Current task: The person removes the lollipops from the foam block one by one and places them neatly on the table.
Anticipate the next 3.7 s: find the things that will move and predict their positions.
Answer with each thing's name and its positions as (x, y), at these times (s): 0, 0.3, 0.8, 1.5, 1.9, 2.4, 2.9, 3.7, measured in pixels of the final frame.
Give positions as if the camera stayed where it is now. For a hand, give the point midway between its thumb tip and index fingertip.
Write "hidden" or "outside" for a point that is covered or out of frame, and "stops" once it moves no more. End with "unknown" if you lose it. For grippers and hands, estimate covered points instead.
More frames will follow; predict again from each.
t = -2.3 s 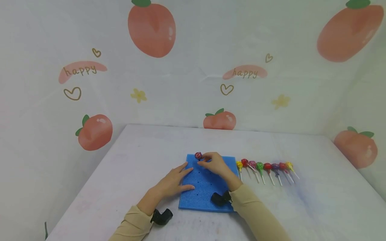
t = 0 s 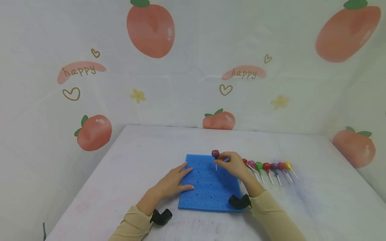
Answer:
purple-wrapped lollipop: (215, 155) (220, 155) (226, 155) (238, 154) (248, 153) (261, 155) (275, 156) (293, 159)
right hand: (214, 162) (219, 162) (225, 163) (238, 162) (248, 161) (262, 163) (276, 164) (296, 165)

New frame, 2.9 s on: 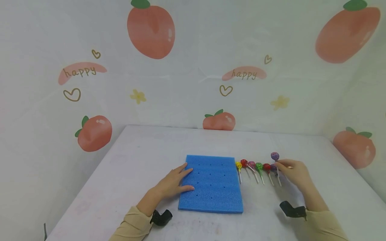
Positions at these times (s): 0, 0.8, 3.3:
purple-wrapped lollipop: (275, 157) (293, 159) hidden
right hand: (276, 165) (296, 165) unknown

